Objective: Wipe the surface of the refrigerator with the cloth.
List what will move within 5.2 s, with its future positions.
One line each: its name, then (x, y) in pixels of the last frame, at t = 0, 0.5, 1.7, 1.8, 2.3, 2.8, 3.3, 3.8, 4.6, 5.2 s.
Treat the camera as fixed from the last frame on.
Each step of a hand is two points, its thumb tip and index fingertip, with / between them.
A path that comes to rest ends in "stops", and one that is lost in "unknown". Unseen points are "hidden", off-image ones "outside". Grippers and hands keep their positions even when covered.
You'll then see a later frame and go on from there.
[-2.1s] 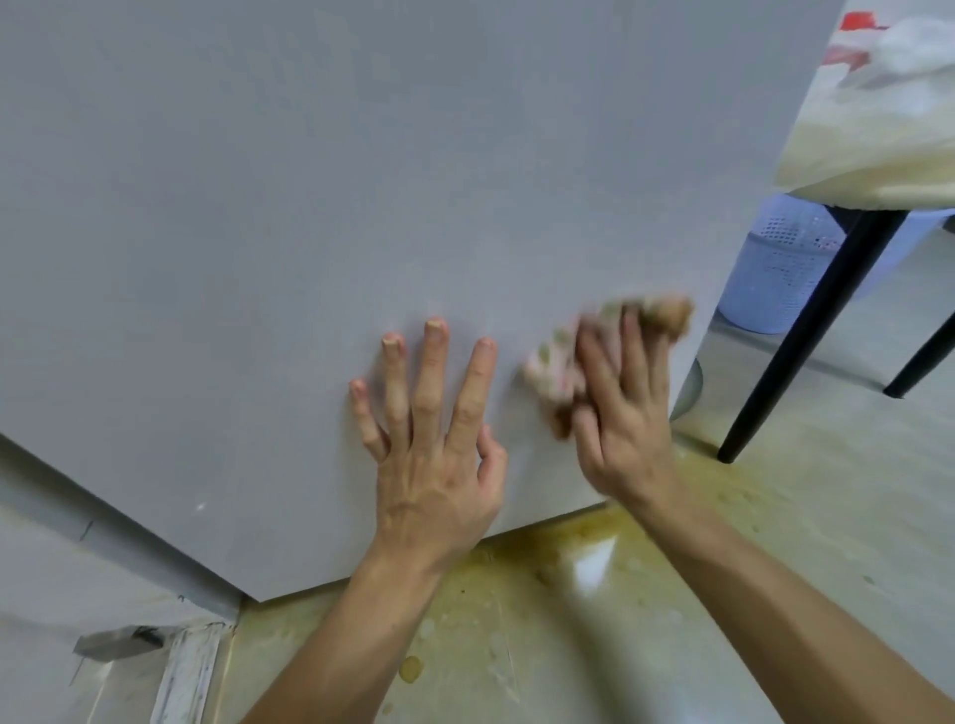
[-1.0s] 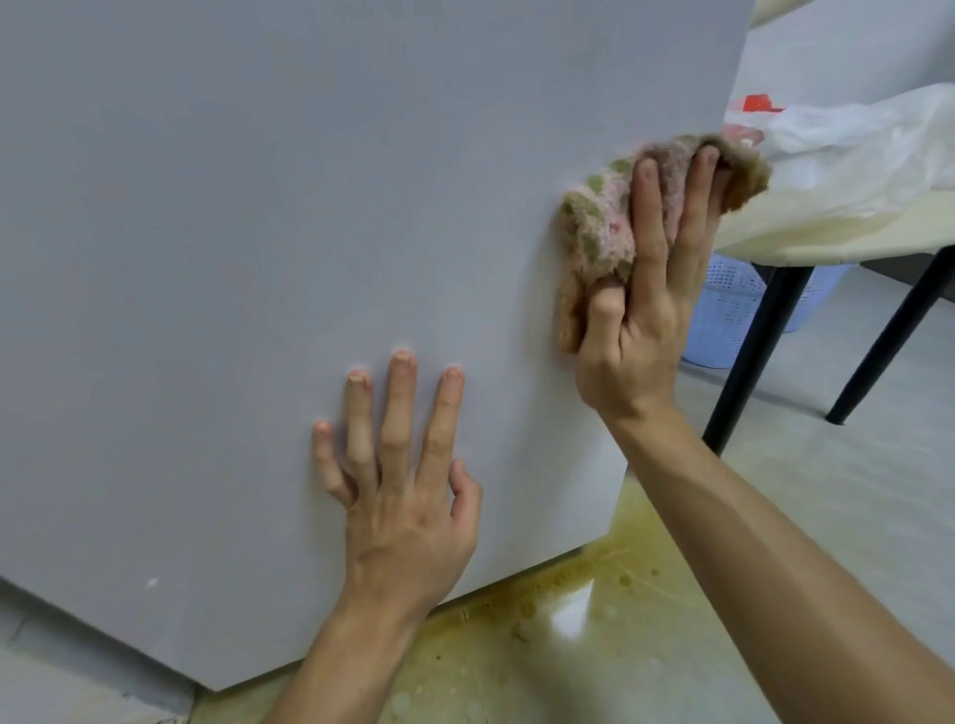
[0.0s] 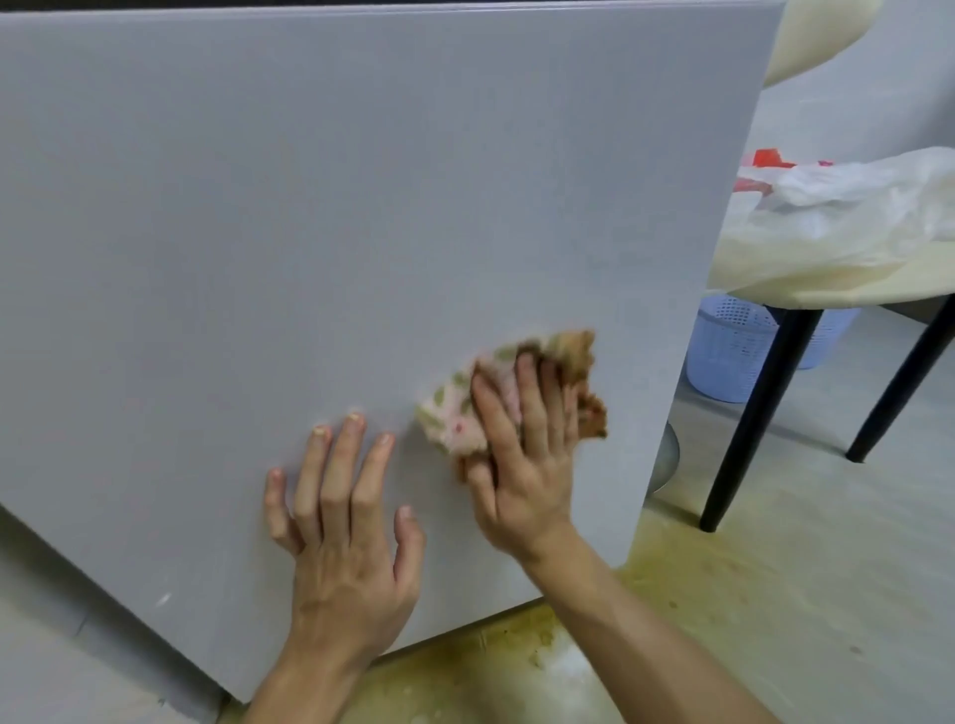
pink floral cloth: (510, 400) (485, 521) (425, 429) (444, 384) (591, 524) (522, 439) (460, 581) (508, 516) (275, 449) (156, 340)
left hand: (393, 498)/(369, 431) (348, 519)/(329, 451) (318, 513)/(300, 431) (341, 495)/(325, 414) (357, 475)/(312, 411) (328, 496)/(303, 422) (309, 504)/(290, 430) (294, 518)/(270, 450) (176, 539)/(119, 468) (110, 548)/(29, 479)
right hand: (478, 435)/(485, 367) (465, 543)/(444, 500) (429, 451)/(408, 398) (454, 408)/(442, 352) (573, 539)/(620, 496) (483, 464)/(518, 395) (502, 597)/(435, 573) (484, 547)/(500, 488) (307, 479)/(247, 427) (199, 388)/(116, 306)

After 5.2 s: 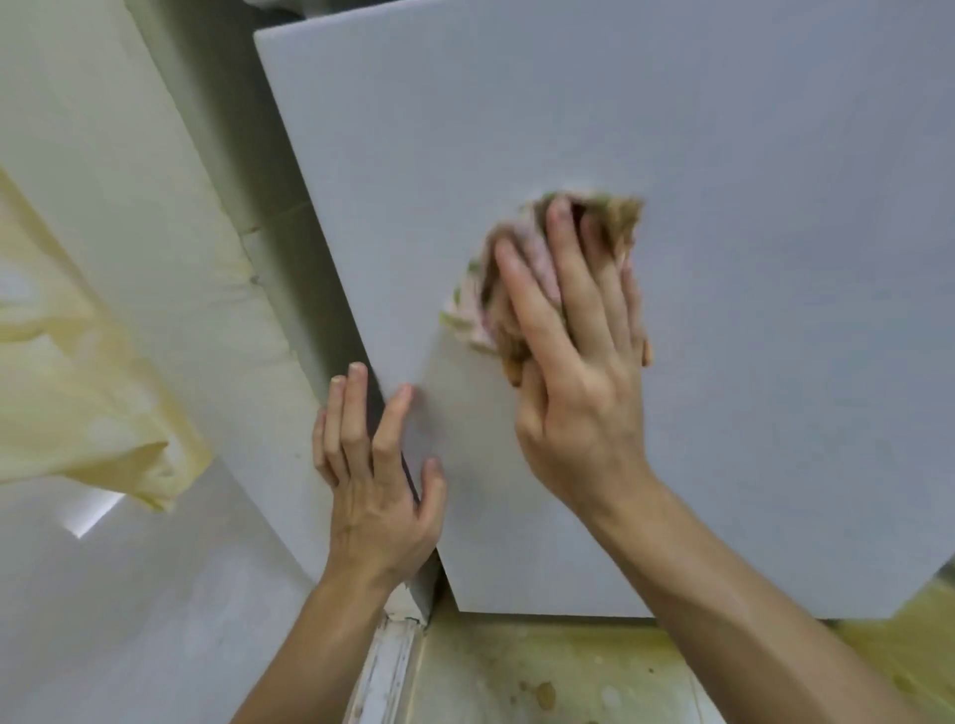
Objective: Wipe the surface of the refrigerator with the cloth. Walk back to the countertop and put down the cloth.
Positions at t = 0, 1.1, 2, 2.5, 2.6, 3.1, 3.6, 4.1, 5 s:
pink floral cloth: (537, 276) (426, 467) (548, 544) (539, 719) outside hidden hidden hidden hidden
left hand: (429, 450)/(399, 382) (310, 437)/(285, 351) (509, 528)/(525, 485) (489, 685)/(519, 675) outside/(532, 718) unknown
right hand: (555, 324)/(520, 242) (456, 490)/(406, 463) (541, 523)/(558, 496) outside/(536, 687) outside unknown

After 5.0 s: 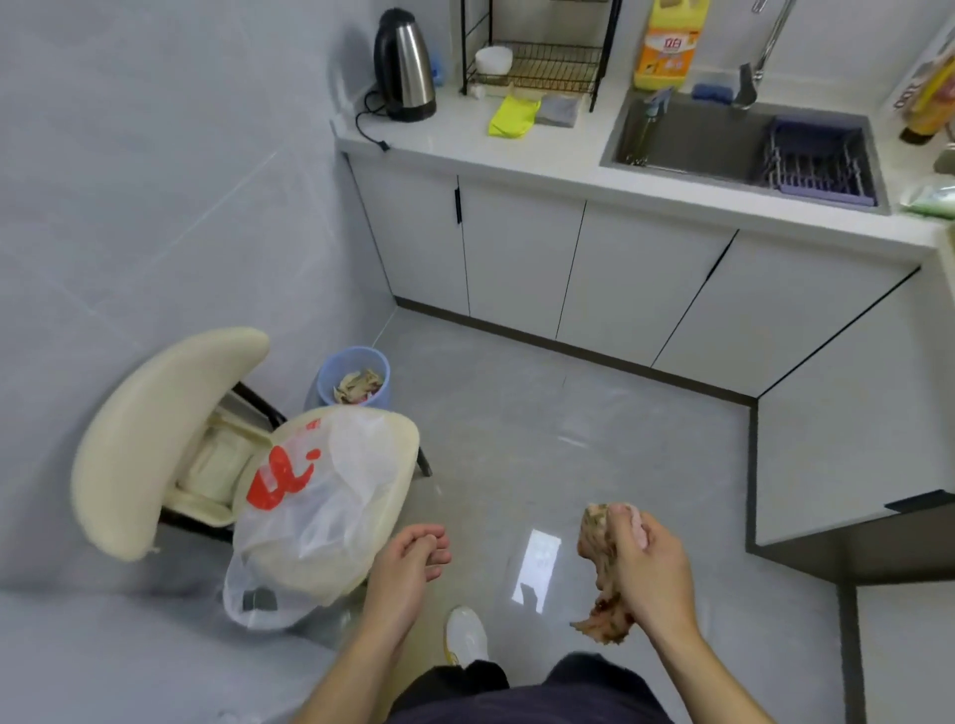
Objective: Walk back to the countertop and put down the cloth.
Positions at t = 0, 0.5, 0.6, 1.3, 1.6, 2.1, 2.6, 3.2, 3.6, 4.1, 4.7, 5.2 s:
pink floral cloth: (604, 573) (563, 374) (566, 335) (550, 181) (519, 126) (529, 113) (523, 138) (530, 134) (528, 143) stops
left hand: (425, 545)/(446, 537) (433, 375)/(450, 370) (444, 344)/(460, 339) (460, 212)/(473, 207) (473, 151)/(484, 143) (508, 126)/(506, 123) (498, 127)/(499, 130) (504, 130)/(511, 132) (498, 158)/(498, 149) (487, 151)/(493, 148) (491, 129)/(485, 127) (488, 125)/(487, 126)
right hand: (621, 514)/(620, 555) (578, 334)/(571, 361) (577, 300)/(569, 321) (557, 155)/(554, 178) (521, 108)/(520, 121) (548, 93)/(551, 98) (573, 127)/(566, 132) (574, 124)/(580, 125) (560, 150)/(566, 151) (566, 158)/(580, 161) (573, 145)/(584, 151) (580, 129)/(583, 132)

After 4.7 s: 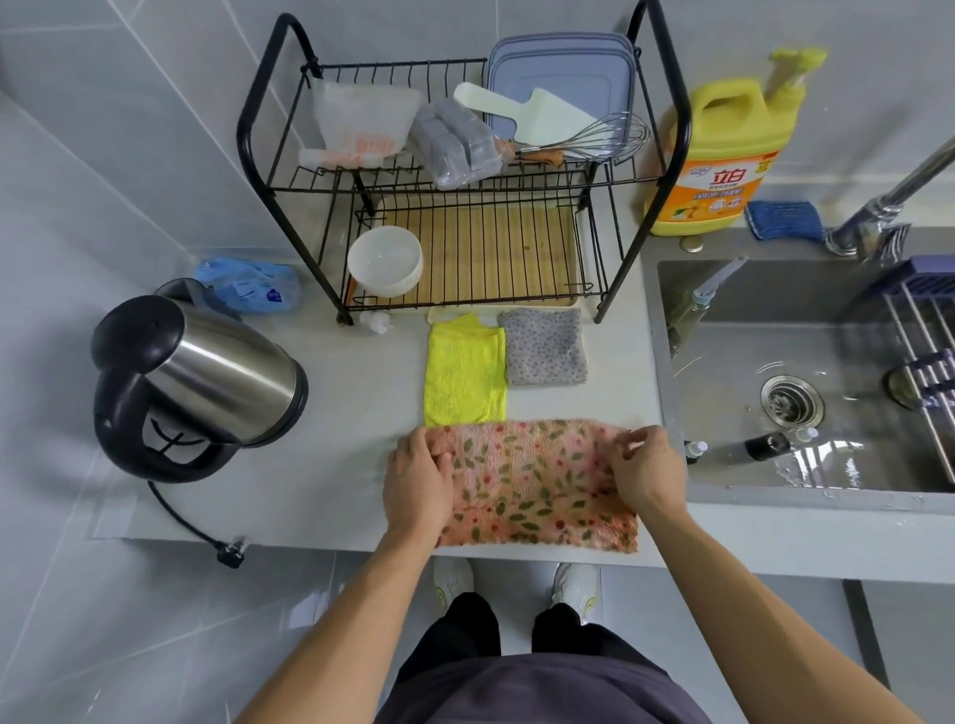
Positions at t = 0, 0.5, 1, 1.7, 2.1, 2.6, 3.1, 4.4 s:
pink floral cloth: (531, 484) (527, 484) (526, 480) (529, 507) (528, 507) (529, 499) (548, 476) (493, 475)
left hand: (441, 449)/(425, 430) (433, 437)/(428, 422) (428, 425)/(430, 414) (425, 485)/(428, 473) (427, 456)/(414, 454) (429, 448)/(434, 438) (437, 437)/(439, 437) (461, 482)/(440, 456)
right hand: (609, 443)/(630, 444) (619, 423)/(625, 424) (610, 437)/(632, 418) (628, 490)/(645, 492) (614, 460)/(615, 453) (614, 457)/(622, 456) (641, 425)/(651, 421) (536, 483)/(529, 471)

